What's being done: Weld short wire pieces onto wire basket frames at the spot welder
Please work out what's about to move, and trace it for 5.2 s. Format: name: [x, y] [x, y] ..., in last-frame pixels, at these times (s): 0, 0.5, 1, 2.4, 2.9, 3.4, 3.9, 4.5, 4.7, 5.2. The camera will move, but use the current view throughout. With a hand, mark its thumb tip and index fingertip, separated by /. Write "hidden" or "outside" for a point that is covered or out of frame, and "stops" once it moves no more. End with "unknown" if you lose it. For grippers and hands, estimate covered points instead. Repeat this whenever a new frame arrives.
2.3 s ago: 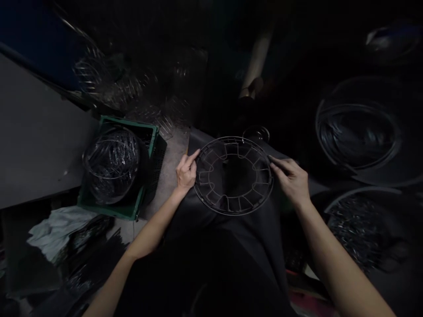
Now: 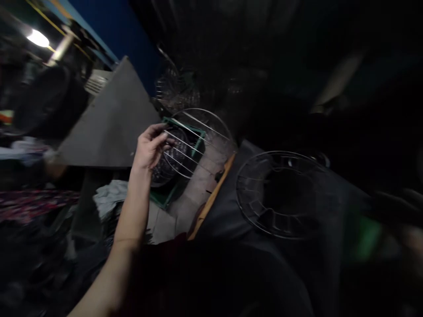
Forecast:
round wire basket frame: [286, 194] [286, 194] [288, 195] [310, 172] [306, 177] [320, 178] [300, 170] [309, 176] [303, 179] [306, 170]
round wire grid base: [197, 144] [295, 193] [292, 192] [306, 190] [303, 193] [318, 194] [301, 183] [308, 189] [301, 193] [301, 180]
short wire piece: hidden hidden hidden hidden hidden hidden hidden hidden [351, 217] [317, 167]
left hand: [171, 137]/[169, 130] [268, 161]/[279, 149] [273, 170]/[275, 155] [254, 176]/[256, 169] [292, 186]/[301, 147] [299, 185]/[336, 138] [289, 170]/[301, 138] [283, 176]/[307, 152] [280, 177]/[305, 155] [276, 173]/[303, 155]

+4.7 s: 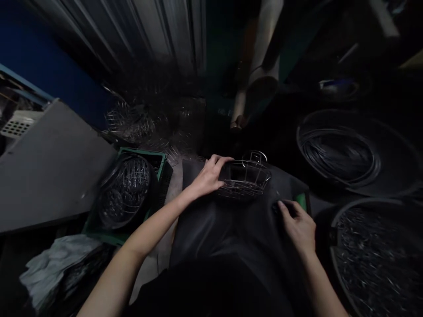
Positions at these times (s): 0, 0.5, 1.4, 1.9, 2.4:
round wire basket frame: [242, 176] [240, 169] [247, 140] [247, 135] [247, 132]
round wire grid base: [241, 188] [237, 177] [244, 148] [244, 144] [244, 140]
short wire piece: [278, 195] [242, 165] [244, 141] [245, 136] [244, 132]
left hand: [226, 179]/[235, 158] [221, 177]/[232, 159] [225, 150]/[235, 133] [224, 145]/[237, 129] [224, 141]/[236, 126]
right hand: [283, 200]/[283, 203] [242, 170]/[242, 173] [244, 149]/[244, 146] [244, 145]/[243, 143] [243, 141]/[243, 140]

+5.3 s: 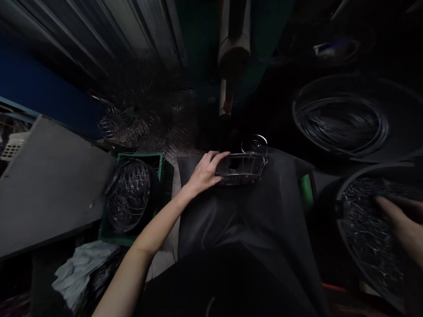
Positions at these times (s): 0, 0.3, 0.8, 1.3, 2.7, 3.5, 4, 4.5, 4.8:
round wire basket frame: [237, 167] [235, 153] [227, 141] [227, 129] [227, 121] [224, 120] [213, 128] [232, 164] [233, 165]
round wire grid base: [237, 178] [235, 163] [227, 149] [226, 137] [228, 128] [225, 129] [212, 136] [232, 171] [233, 171]
short wire piece: hidden [250, 158] [228, 141] [227, 131] [228, 123] hidden hidden hidden hidden
left hand: [218, 174]/[227, 153] [216, 163]/[228, 143] [211, 152]/[219, 134] [211, 141]/[217, 123] [211, 133]/[217, 117] [217, 140]/[199, 115] [202, 144]/[190, 128] [229, 177]/[231, 151] [219, 172]/[229, 152]
right hand: [352, 191]/[359, 192] [249, 164]/[250, 165] [230, 148]/[230, 146] [229, 139]/[229, 136] [228, 132]/[229, 130] [300, 151]/[309, 140] [350, 194]/[355, 197] [363, 189]/[363, 184] [284, 174]/[283, 176]

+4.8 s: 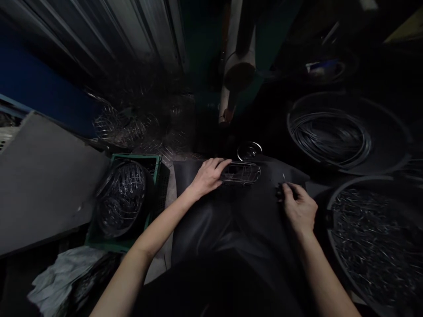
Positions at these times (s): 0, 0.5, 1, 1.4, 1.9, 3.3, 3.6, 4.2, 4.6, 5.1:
round wire basket frame: [233, 173] [228, 156] [225, 142] [226, 132] [227, 129] [238, 166] [232, 168] [232, 168] [232, 169] [227, 160]
round wire grid base: [233, 179] [227, 164] [224, 149] [225, 140] [226, 137] [238, 173] [231, 175] [232, 175] [231, 176] [227, 167]
short wire piece: [284, 178] [234, 149] [227, 140] [227, 132] [228, 129] hidden hidden hidden hidden hidden
left hand: [218, 179]/[229, 160] [211, 164]/[224, 148] [209, 151]/[217, 137] [209, 143]/[217, 129] [213, 139]/[219, 126] [227, 173]/[238, 154] [214, 182]/[216, 156] [216, 174]/[229, 153] [216, 174]/[230, 156] [213, 167]/[226, 151]
right hand: [282, 184]/[280, 186] [233, 153]/[233, 156] [228, 147]/[228, 146] [229, 140]/[229, 138] [230, 137]/[230, 136] [380, 197]/[382, 209] [384, 206]/[395, 218] [371, 211]/[376, 221] [321, 197]/[323, 197] [240, 163]/[241, 165]

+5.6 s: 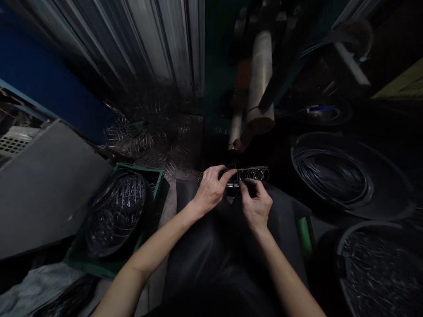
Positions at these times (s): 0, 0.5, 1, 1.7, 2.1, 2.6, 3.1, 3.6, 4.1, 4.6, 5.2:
round wire basket frame: [238, 177] [238, 162] [239, 158] [235, 158] [226, 156] [237, 183] [235, 183] [238, 185] [237, 182] [236, 173] [240, 161]
round wire grid base: [236, 184] [237, 170] [237, 165] [234, 165] [224, 163] [236, 189] [235, 189] [237, 192] [235, 189] [234, 179] [238, 168]
short wire piece: [240, 176] [238, 162] [239, 158] hidden hidden hidden hidden hidden hidden hidden hidden
short wire piece: hidden hidden hidden hidden hidden hidden hidden [245, 182] [239, 179] [236, 172] [239, 161]
left hand: [222, 182]/[234, 170] [223, 169]/[233, 158] [222, 164]/[233, 152] [224, 172]/[211, 145] [214, 168]/[202, 150] [212, 188]/[218, 168] [215, 188]/[225, 169] [220, 189]/[232, 172] [219, 186]/[228, 169] [215, 179]/[223, 162] [220, 168]/[225, 151]
right hand: [242, 182]/[242, 182] [240, 170]/[241, 169] [240, 165]/[241, 163] [289, 185]/[292, 176] [361, 239]/[368, 248] [348, 244]/[349, 249] [358, 243]/[361, 249] [246, 188]/[246, 190] [241, 184]/[242, 186] [237, 179]/[237, 177] [240, 169]/[240, 167]

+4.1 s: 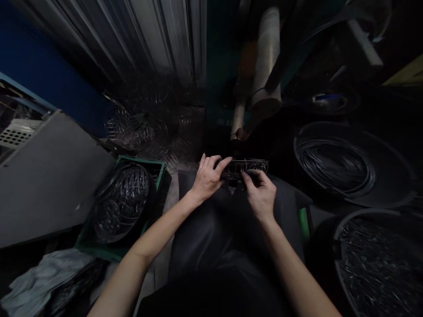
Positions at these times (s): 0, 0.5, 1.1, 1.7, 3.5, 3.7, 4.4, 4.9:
round wire basket frame: [239, 170] [238, 161] [242, 149] [244, 147] [232, 166] [238, 168] [240, 169] [241, 164]
round wire grid base: [237, 177] [236, 167] [240, 157] [242, 154] [232, 174] [237, 176] [239, 177] [239, 170]
short wire piece: [241, 167] [238, 160] [241, 150] [242, 148] hidden hidden hidden hidden
short wire piece: hidden hidden hidden hidden hidden [299, 226] [260, 178] [245, 161]
left hand: [221, 175]/[230, 158] [217, 168]/[225, 151] [222, 157]/[228, 140] [223, 153]/[228, 138] [214, 177]/[224, 156] [217, 175]/[226, 154] [222, 174]/[236, 160] [225, 169]/[237, 156]
right hand: [243, 172]/[244, 174] [239, 167]/[239, 166] [242, 157]/[242, 155] [242, 155]/[242, 153] [342, 245]/[334, 240] [311, 236]/[304, 227] [261, 184]/[259, 186] [247, 166]/[246, 165]

